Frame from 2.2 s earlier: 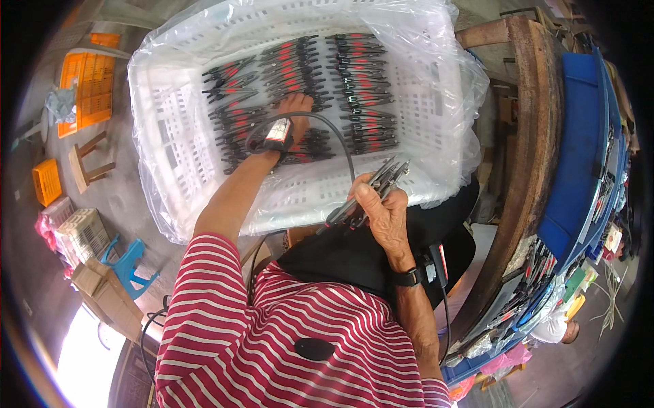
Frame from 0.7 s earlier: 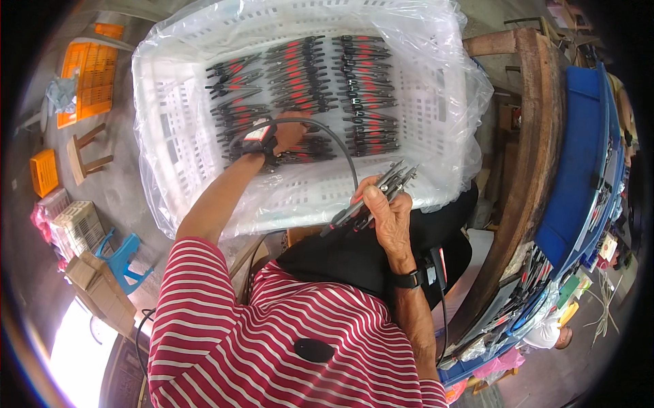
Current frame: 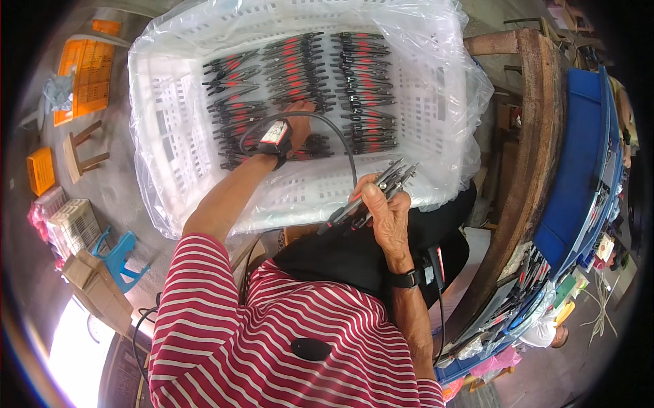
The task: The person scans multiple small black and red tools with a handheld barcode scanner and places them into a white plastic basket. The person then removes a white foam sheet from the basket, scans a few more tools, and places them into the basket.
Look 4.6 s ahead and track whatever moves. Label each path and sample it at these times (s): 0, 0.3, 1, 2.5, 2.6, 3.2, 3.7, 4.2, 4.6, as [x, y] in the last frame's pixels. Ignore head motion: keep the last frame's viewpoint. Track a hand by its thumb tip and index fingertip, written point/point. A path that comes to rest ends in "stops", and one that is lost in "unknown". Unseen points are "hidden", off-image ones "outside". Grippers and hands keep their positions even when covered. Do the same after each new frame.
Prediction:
left hand: [305, 119]/[309, 111] [306, 119]/[311, 112] [309, 122]/[309, 116] [312, 131]/[311, 123] [314, 128]/[314, 119] [312, 128]/[316, 118] [306, 131]/[311, 121] [304, 129]/[308, 120] [310, 125]/[315, 116]

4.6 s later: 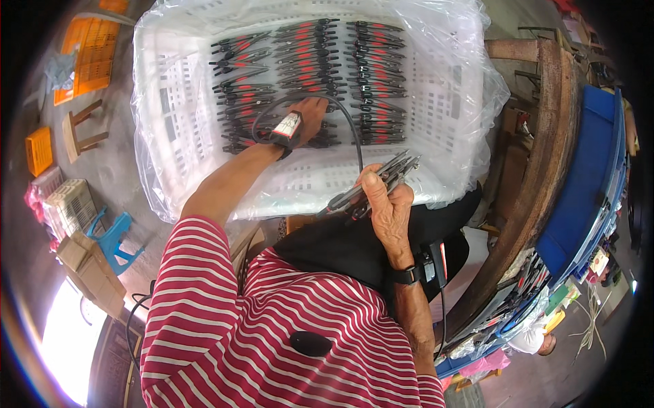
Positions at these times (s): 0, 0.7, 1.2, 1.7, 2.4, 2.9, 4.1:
left hand: [317, 112]/[323, 104] [311, 124]/[317, 118] [318, 132]/[321, 124] [327, 124]/[328, 121] [321, 124]/[322, 116] [311, 141]/[319, 131] [324, 130]/[326, 124]

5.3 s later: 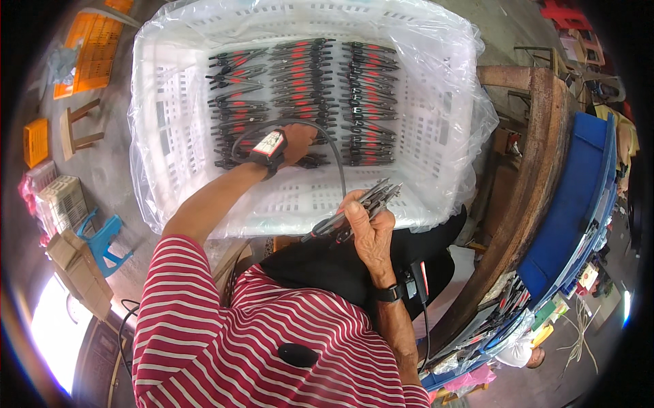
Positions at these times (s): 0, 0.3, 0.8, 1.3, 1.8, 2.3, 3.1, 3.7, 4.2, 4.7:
bunch of black and red compass tools: [354, 211] [354, 211] [354, 211] [354, 209] [354, 210] [354, 209] [354, 210] [355, 210] [378, 217] [370, 216]
left hand: [311, 144]/[312, 140] [303, 160]/[308, 153] [288, 161]/[299, 156] [302, 150]/[308, 146] [306, 136]/[303, 138] [308, 142]/[308, 137] [290, 169]/[301, 156] [290, 165]/[304, 156] [289, 164]/[298, 153] [301, 129]/[301, 120]
right hand: [350, 201]/[342, 210] [350, 201]/[342, 210] [350, 200]/[341, 210] [350, 201]/[342, 209] [347, 202]/[341, 202] [347, 201]/[341, 201] [347, 202]/[341, 201] [348, 202]/[342, 202] [395, 199]/[370, 209] [379, 199]/[358, 203]

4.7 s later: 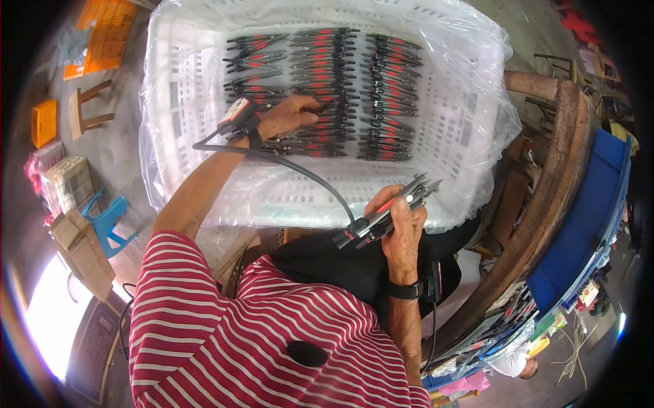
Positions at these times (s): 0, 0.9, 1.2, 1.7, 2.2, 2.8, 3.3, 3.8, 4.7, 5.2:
bunch of black and red compass tools: [388, 214] [403, 201] [421, 174] [410, 170] [408, 181] [398, 202] [396, 248] [393, 287] [422, 218] [382, 192]
black and red compass tool: [320, 108] [405, 122] [429, 126] [395, 135] [402, 153] hidden hidden hidden hidden hidden
left hand: [319, 119]/[319, 110] [393, 132]/[394, 134] [420, 144]/[425, 140] [386, 155]/[391, 141] [393, 166]/[407, 148] [383, 182]/[408, 173] [393, 246]/[420, 257] [397, 296]/[421, 303] [272, 48]/[275, 45] [242, 48]/[246, 36]
right hand: [400, 197]/[377, 199] [434, 181]/[403, 189] [446, 155]/[421, 156] [421, 151]/[403, 149] [414, 163]/[398, 166] [417, 179]/[397, 168] [411, 229]/[397, 211] [384, 274]/[397, 260] [440, 202]/[422, 191] [391, 169]/[382, 166]

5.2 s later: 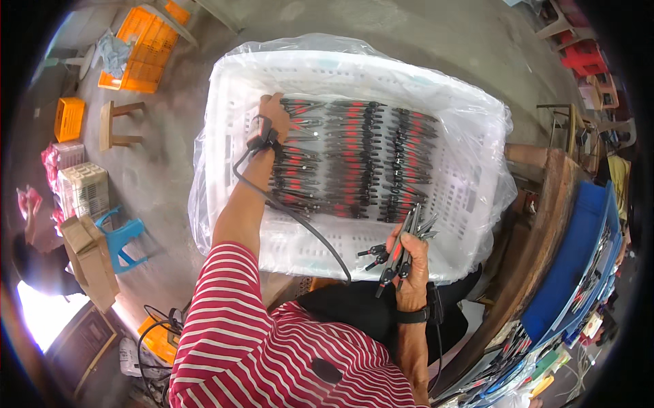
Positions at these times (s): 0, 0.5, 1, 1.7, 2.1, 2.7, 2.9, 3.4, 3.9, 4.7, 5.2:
left hand: [282, 108]/[286, 97] [282, 110]/[283, 100] [281, 110]/[282, 102] [282, 111]/[283, 98] [284, 106]/[284, 101] [286, 105]/[285, 100] [288, 106]/[287, 100] [286, 106]/[285, 100] [292, 113]/[293, 105] [298, 123]/[302, 114] [292, 121]/[294, 108]
right hand: [409, 233]/[401, 230] [394, 237]/[390, 232] [392, 234]/[391, 230] [394, 233]/[393, 229] stops

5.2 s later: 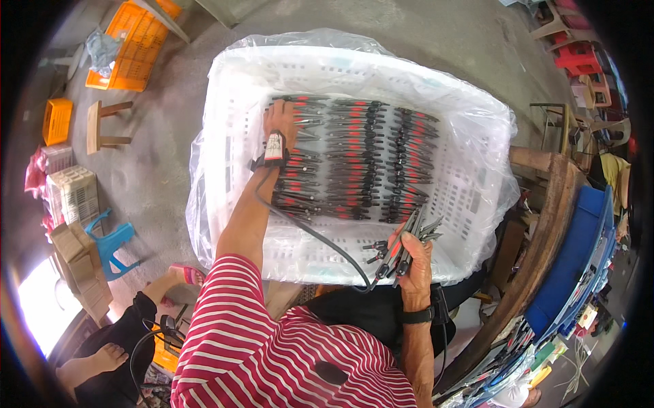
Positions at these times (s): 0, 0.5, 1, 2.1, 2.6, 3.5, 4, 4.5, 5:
left hand: [290, 120]/[293, 106] [288, 117]/[290, 106] [282, 130]/[287, 115] [281, 132]/[289, 120] [281, 122]/[285, 111] [275, 120]/[276, 109] [280, 138]/[278, 131] [286, 130]/[286, 126] [288, 131]/[286, 124]

